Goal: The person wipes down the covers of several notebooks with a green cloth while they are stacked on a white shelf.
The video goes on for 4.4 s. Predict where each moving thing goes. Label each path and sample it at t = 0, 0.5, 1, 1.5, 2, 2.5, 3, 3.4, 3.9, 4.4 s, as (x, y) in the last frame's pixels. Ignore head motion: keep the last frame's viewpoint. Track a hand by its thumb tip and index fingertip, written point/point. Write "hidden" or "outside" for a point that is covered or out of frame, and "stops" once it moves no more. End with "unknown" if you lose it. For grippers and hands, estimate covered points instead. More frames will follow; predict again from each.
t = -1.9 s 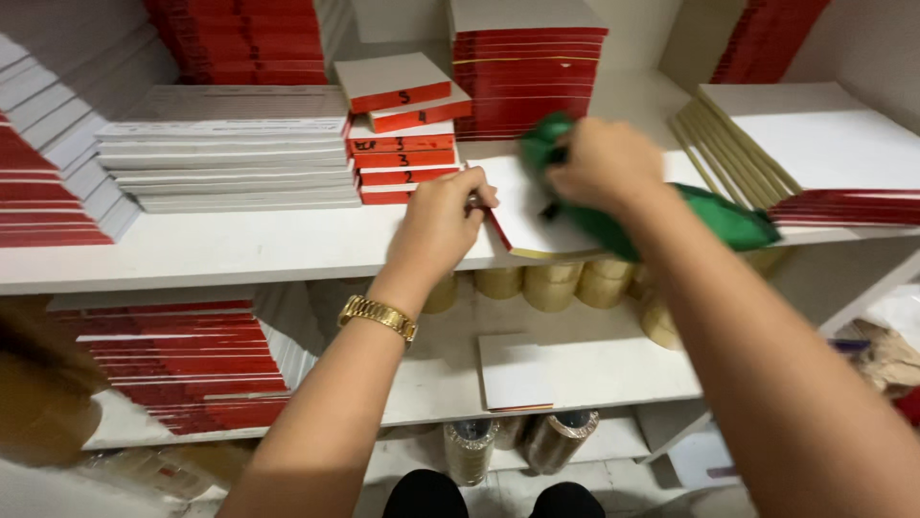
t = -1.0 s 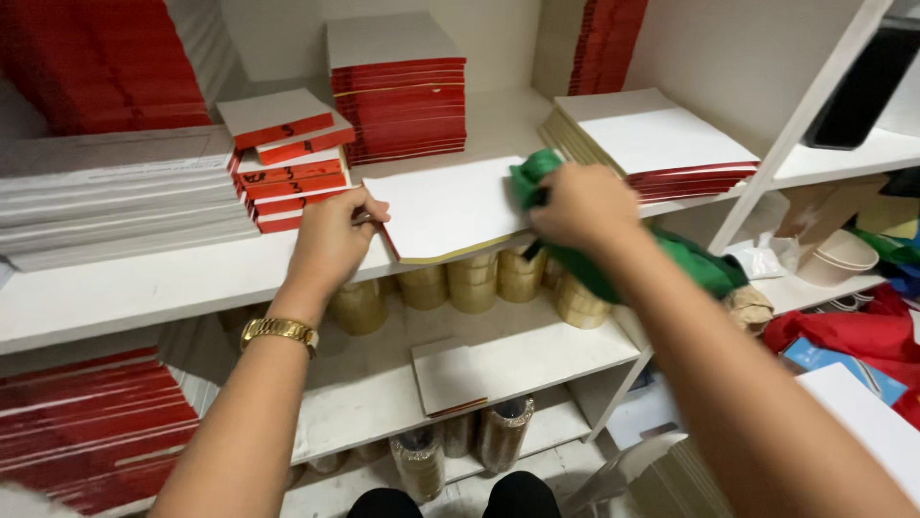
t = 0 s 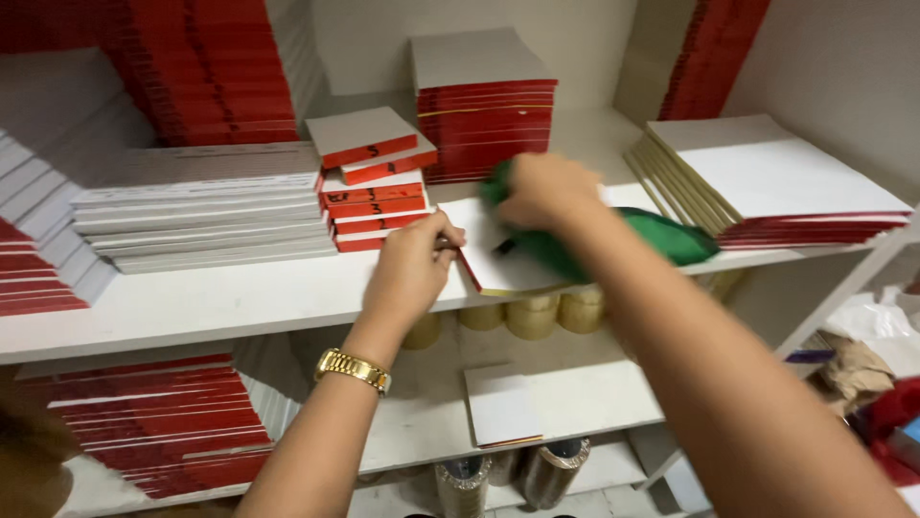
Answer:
green cloth: (589, 233) (742, 293) (739, 251) (656, 258) (652, 259) (651, 255) (650, 254) (649, 255) (657, 255) (663, 253)
white notebook with red spine: (539, 240) (551, 230) (528, 22) (482, 63) (477, 62) (473, 55) (476, 57) stops
left hand: (451, 265)/(461, 256) (460, 263)/(519, 243) (428, 27)/outside (467, 69)/(448, 118) (540, 176)/(526, 91) (541, 128)/(516, 58) (546, 135)/(532, 72) (549, 141)/(539, 66) (542, 155)/(536, 67) (555, 153)/(532, 65)
right hand: (508, 217)/(525, 209) (661, 260)/(652, 241) (730, 196)/(722, 171) (589, 216)/(599, 203) (590, 219)/(603, 215) stops

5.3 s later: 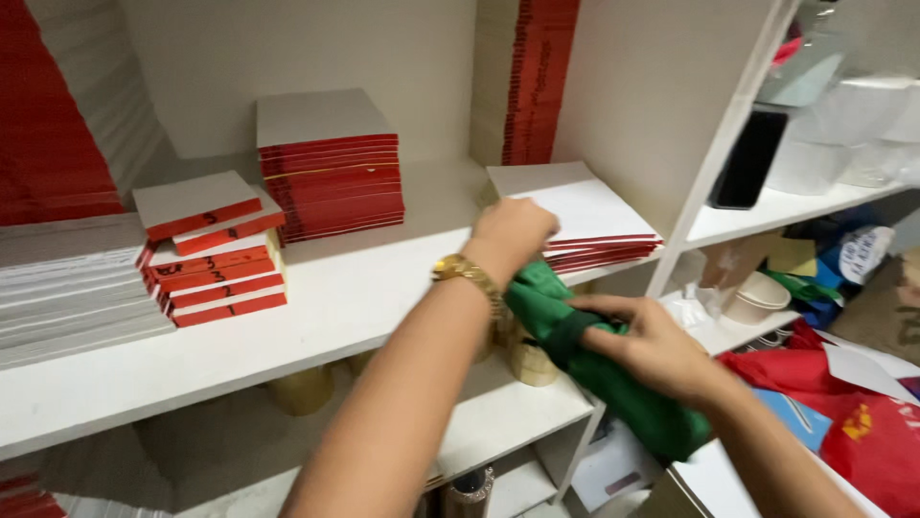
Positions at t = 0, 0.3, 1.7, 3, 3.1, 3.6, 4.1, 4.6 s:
green cloth: (604, 360) (708, 371) (359, 327) (461, 334) (511, 327) (457, 325) (434, 288) (414, 284)
white notebook with red spine: (572, 201) (571, 208) (438, 273) (408, 282) (412, 279) (403, 285) stops
left hand: (550, 249)/(554, 242) (553, 225)/(511, 228) (322, 285)/(314, 291) (315, 280)/(310, 281) (314, 279)/(311, 283) (313, 286)/(309, 292) (314, 292)/(306, 291) (310, 293)/(309, 288)
right hand: (581, 349)/(564, 316) (674, 339)/(655, 317) (309, 303)/(304, 263) (381, 324)/(391, 302) (436, 297)/(450, 283) (376, 300)/(395, 288) (346, 276)/(365, 265) (313, 284)/(340, 268)

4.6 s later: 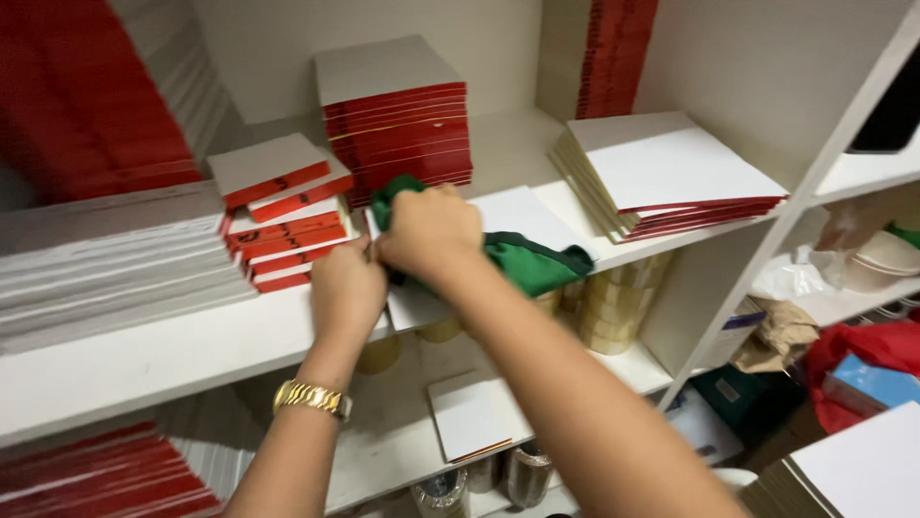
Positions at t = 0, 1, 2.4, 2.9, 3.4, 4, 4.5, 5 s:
green cloth: (489, 248) (643, 307) (614, 279) (606, 276) (548, 311) (522, 248) (514, 320) (558, 331)
white notebook with red spine: (474, 252) (470, 252) (461, 267) (467, 269) (473, 263) (474, 261) (490, 263) (485, 267)
left hand: (381, 257)/(379, 251) (400, 268)/(398, 261) (381, 299)/(393, 301) (387, 298)/(398, 296) (382, 300)/(394, 295) (379, 297)/(397, 294) (384, 298)/(398, 291) (381, 295)/(404, 289)
right hand: (384, 248)/(409, 231) (571, 260)/(577, 247) (529, 254)/(542, 235) (519, 237)/(538, 228) (462, 282)/(480, 267) (431, 235)/(449, 220) (400, 307)/(426, 295) (449, 329)/(469, 302)

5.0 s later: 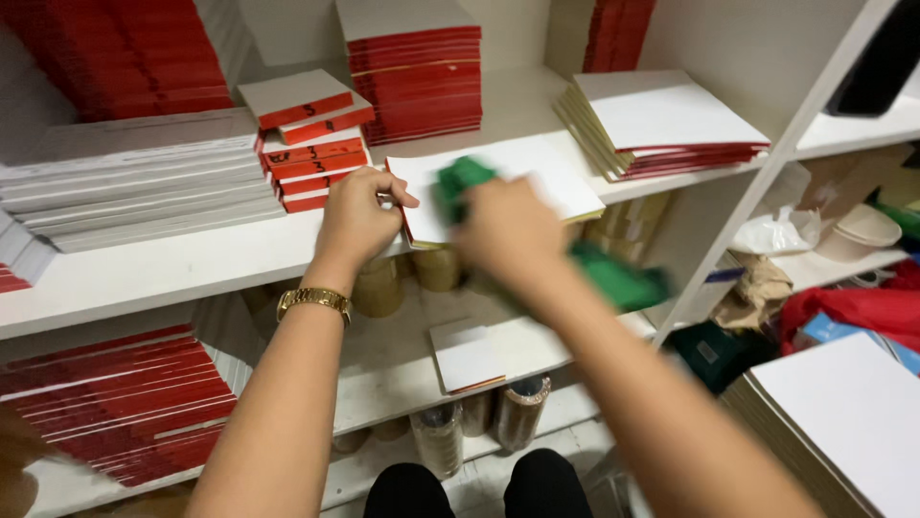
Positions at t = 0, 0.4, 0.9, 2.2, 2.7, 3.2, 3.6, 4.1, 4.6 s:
green cloth: (553, 248) (635, 229) (558, 184) (533, 193) (570, 191) stops
white notebook with red spine: (492, 190) (482, 190) (477, 186) outside outside outside stops
left hand: (396, 215)/(417, 210) (397, 216)/(413, 213) (396, 218)/(408, 215) outside (464, 67)/(459, 123) (458, 108)/(450, 17) (457, 105)/(450, 22) (463, 109)/(455, 21) (464, 122)/(447, 24)
right hand: (458, 241)/(476, 223) (562, 192)/(582, 180) (476, 163)/(493, 155) (503, 164)/(507, 141) (499, 170)/(512, 167) (500, 165)/(510, 159) (501, 164)/(510, 161) (500, 165)/(509, 156) (501, 168)/(517, 159)

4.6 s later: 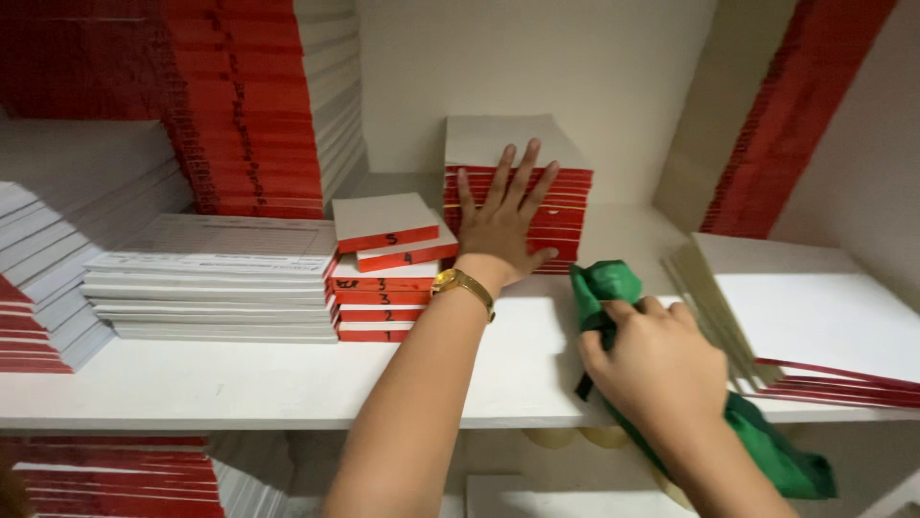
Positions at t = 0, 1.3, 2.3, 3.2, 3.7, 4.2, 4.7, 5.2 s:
green cloth: (683, 388) outside (530, 415) (715, 372) (733, 430) (633, 438) (593, 434) (661, 415)
white notebook with red spine: (812, 302) (837, 318) (578, 346) (559, 348) (559, 345) (567, 347) (583, 351) (556, 346)
left hand: (556, 266)/(557, 172) (752, 382)/(771, 343) (469, 331)/(464, 325) (460, 323)/(460, 337) (455, 324)/(458, 341) (461, 323)/(460, 342) stops
right hand: (594, 342)/(615, 329) outside (488, 371)/(497, 345) (622, 331)/(637, 325) (618, 377)/(638, 365) (526, 393)/(543, 379) (473, 385)/(489, 387) (544, 364)/(547, 372)

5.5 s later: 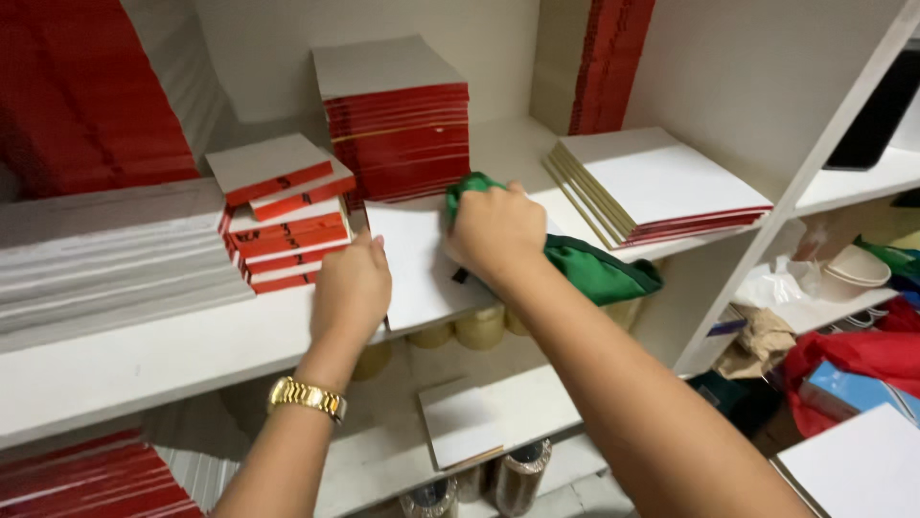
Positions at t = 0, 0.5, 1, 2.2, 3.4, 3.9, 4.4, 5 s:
green cloth: (553, 252) (568, 247) (687, 360) (566, 277) (588, 258) (539, 301) (523, 333) (528, 321)
white notebook with red spine: (463, 256) (470, 255) (471, 254) (449, 268) (454, 264) (471, 264) (485, 261) (487, 256)
left hand: (379, 251)/(376, 253) (382, 252)/(378, 249) (403, 247)/(388, 223) (373, 301)/(387, 303) (368, 296)/(360, 250) (369, 298)/(357, 226) (370, 299)/(373, 234) (370, 289)/(375, 231)
right hand: (462, 231)/(476, 229) (480, 230)/(503, 222) (590, 326)/(591, 308) (488, 264)/(499, 250) (499, 248)/(524, 243) (446, 295)/(452, 278) (397, 330)/(412, 317) (405, 329)/(427, 313)

